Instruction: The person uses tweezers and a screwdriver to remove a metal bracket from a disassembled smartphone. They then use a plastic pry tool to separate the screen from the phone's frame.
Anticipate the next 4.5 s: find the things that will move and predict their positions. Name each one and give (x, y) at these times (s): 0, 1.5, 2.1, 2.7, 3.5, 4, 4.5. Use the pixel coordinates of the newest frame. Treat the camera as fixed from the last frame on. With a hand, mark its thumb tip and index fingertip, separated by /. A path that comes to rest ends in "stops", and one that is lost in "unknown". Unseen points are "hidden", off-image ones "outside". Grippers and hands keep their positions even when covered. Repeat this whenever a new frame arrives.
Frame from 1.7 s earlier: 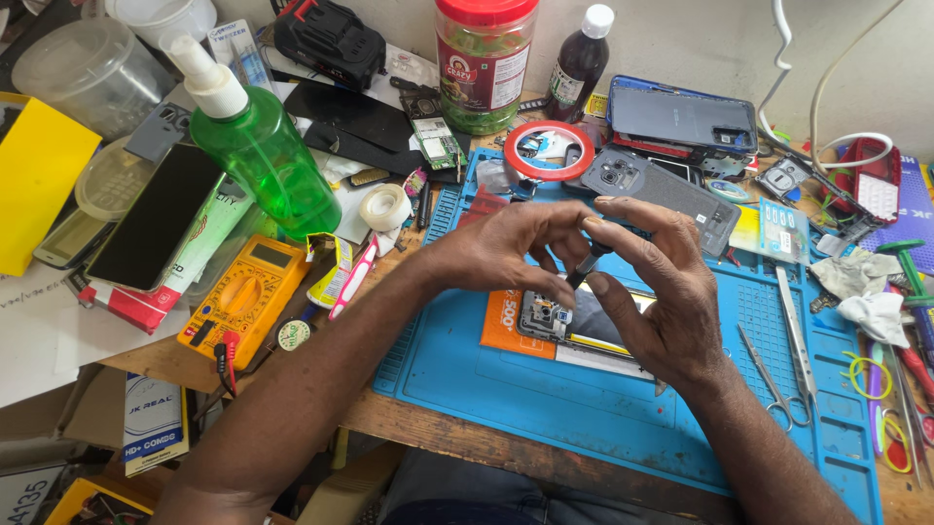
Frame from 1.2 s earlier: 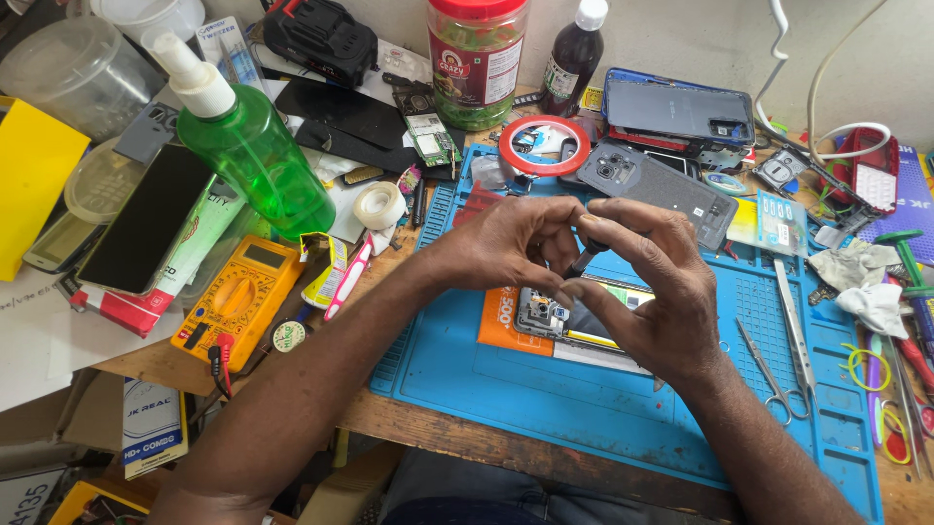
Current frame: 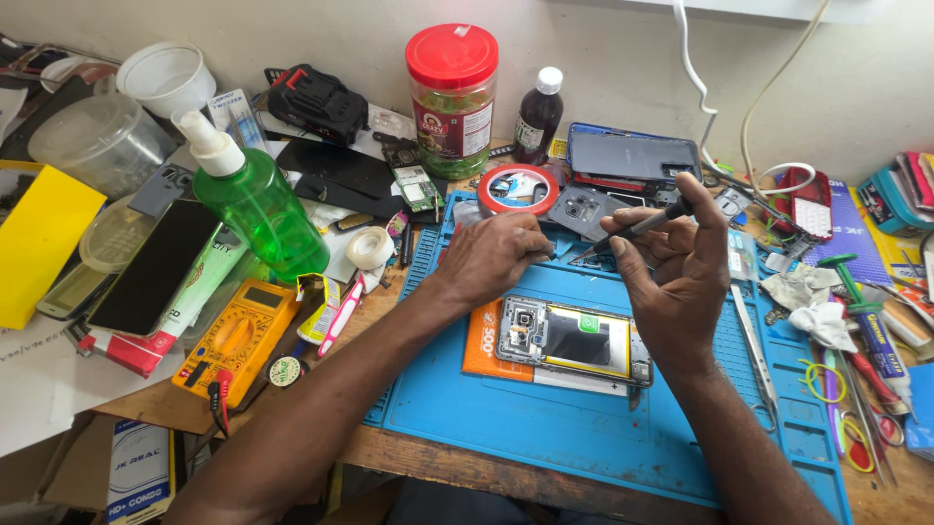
black precision screwdriver: (633, 229) (568, 279) (579, 268) (643, 231) (581, 263) (615, 245) (633, 233)
left hand: (537, 258)/(544, 254) (548, 312)/(559, 281) (534, 312)/(549, 284) (545, 257)/(545, 252) (533, 273)/(532, 263) (537, 284)/(536, 276) (530, 247)/(541, 247)
right hand: (617, 243)/(680, 179) (553, 301)/(561, 238) (574, 288)/(589, 216) (621, 242)/(680, 177) (570, 281)/(591, 211) (600, 257)/(643, 190) (615, 243)/(662, 179)

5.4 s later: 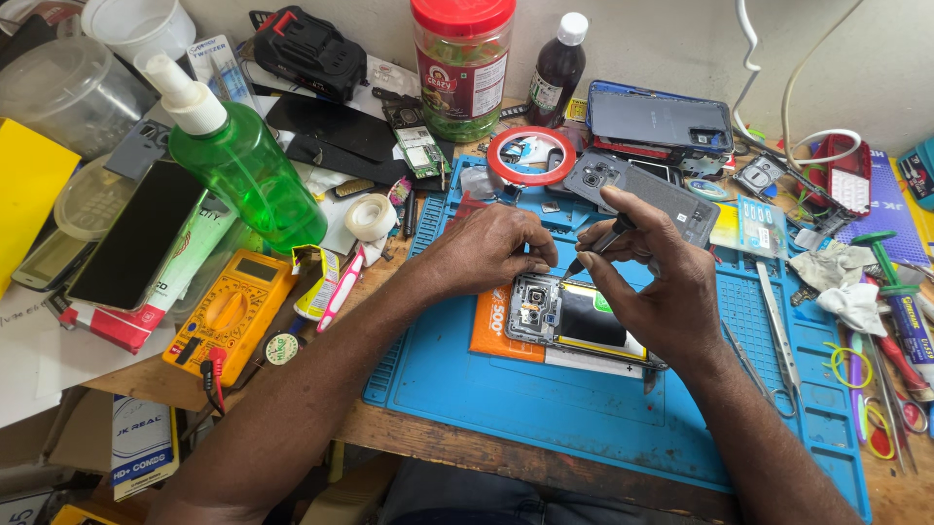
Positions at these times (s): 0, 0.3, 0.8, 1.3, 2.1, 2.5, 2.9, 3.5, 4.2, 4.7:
black precision screwdriver: (598, 245) (586, 250) (589, 243) (638, 219) (688, 197) (674, 202) (587, 242) (574, 249) (560, 233) (570, 240)
left hand: (544, 273)/(549, 263) (548, 272)/(557, 262) (576, 282)/(587, 226) (564, 268)/(559, 257) (553, 225)/(563, 222) (541, 224)/(555, 216) (517, 283)/(527, 266) (522, 289)/(532, 270) (555, 275)/(568, 213) (557, 268)/(577, 209)
right hand: (586, 261)/(609, 191) (570, 279)/(599, 190) (575, 270)/(603, 188) (610, 243)/(684, 151) (656, 213)/(760, 131) (641, 219)/(736, 135) (570, 262)/(614, 185) (552, 267)/(581, 196) (555, 252)/(544, 179) (548, 272)/(565, 197)

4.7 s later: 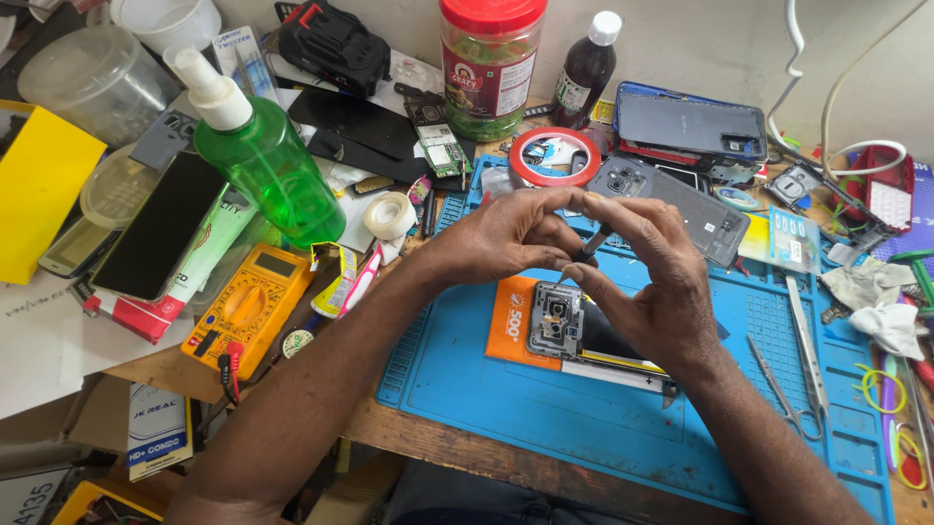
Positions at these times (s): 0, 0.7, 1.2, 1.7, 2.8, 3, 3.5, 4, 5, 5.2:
black precision screwdriver: (591, 245) (591, 245) (589, 249) (590, 246) (588, 245) (575, 243) stops
left hand: (576, 273)/(599, 213) (577, 277)/(598, 215) (576, 277)/(606, 224) (572, 279)/(587, 228) (548, 277)/(570, 243) (552, 273)/(586, 225) (563, 281)/(586, 202) (565, 276)/(597, 206) (562, 277)/(593, 212) (556, 291)/(585, 223)
right hand: (567, 277)/(590, 201) (567, 276)/(594, 204) (575, 274)/(597, 194) (568, 275)/(602, 190) (564, 271)/(606, 184) (553, 272)/(577, 191) (555, 265)/(575, 186) (555, 269)/(576, 194) (548, 282)/(576, 204) (560, 264)/(579, 201)

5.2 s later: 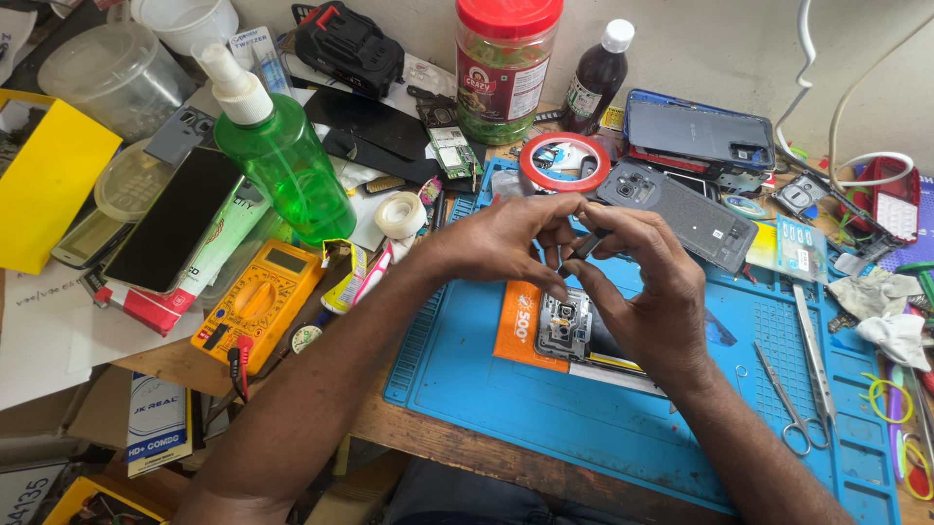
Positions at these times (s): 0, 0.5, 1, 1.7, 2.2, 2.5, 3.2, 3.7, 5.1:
black precision screwdriver: (585, 245) (586, 245) (589, 253) (582, 262) (577, 256) (582, 254) (580, 258) (581, 258) (588, 265)
left hand: (563, 294)/(593, 227) (538, 252)/(570, 232) (534, 303)/(549, 279) (536, 294)/(558, 265) (569, 295)/(607, 206) (575, 292)/(600, 235) (567, 296)/(587, 243) (576, 299)/(605, 245) (542, 305)/(554, 270)
right hand: (568, 267)/(589, 205) (572, 275)/(600, 195) (575, 279)/(606, 201) (559, 290)/(593, 217) (567, 283)/(579, 219) (579, 273)/(587, 217) (583, 271)/(585, 220) (574, 279)/(587, 219) (579, 291)/(596, 219)

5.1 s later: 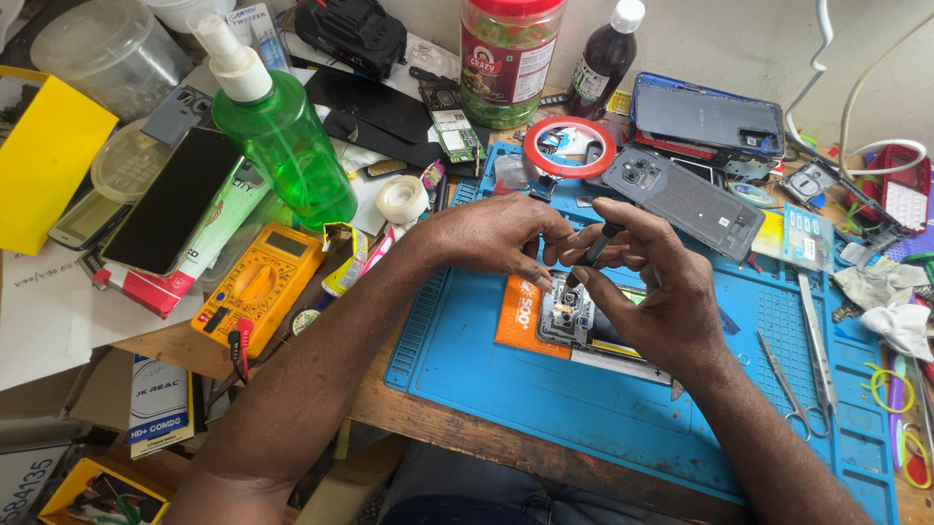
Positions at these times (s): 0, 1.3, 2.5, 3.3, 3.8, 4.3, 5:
black precision screwdriver: (593, 252) (590, 254) (590, 256) (579, 264) (623, 232) (703, 193) (676, 203)
left hand: (544, 293)/(558, 258) (574, 294)/(610, 243) (571, 302)/(609, 245) (543, 231)/(584, 211) (557, 262)/(569, 249) (583, 223)/(586, 213) (575, 224)/(590, 211)
right hand: (583, 279)/(602, 206) (577, 282)/(589, 220) (578, 279)/(588, 222) (568, 288)/(585, 214) (613, 251)/(664, 165) (681, 205)/(783, 129) (653, 217)/(732, 138)

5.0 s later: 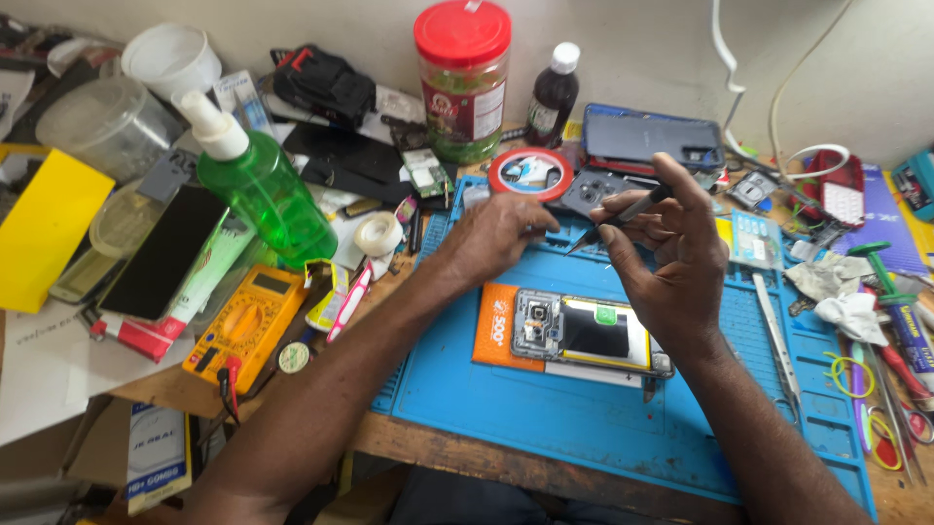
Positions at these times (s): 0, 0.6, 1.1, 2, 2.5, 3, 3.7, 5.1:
black precision screwdriver: (622, 217) (555, 256) (545, 259) (602, 225) (619, 216) (633, 213) (665, 190) (557, 260)
left hand: (544, 243)/(556, 230) (514, 288)/(527, 279) (515, 289)/(525, 278) (519, 289)/(522, 286) (516, 287)/(514, 282) (524, 281)/(519, 279) (542, 235)/(546, 232) (524, 283)/(538, 263)
right hand: (605, 231)/(658, 157) (546, 277)/(565, 207) (535, 287)/(550, 207) (588, 244)/(639, 161) (606, 233)/(668, 156) (616, 228)/(683, 151) (637, 210)/(712, 124) (550, 283)/(566, 207)

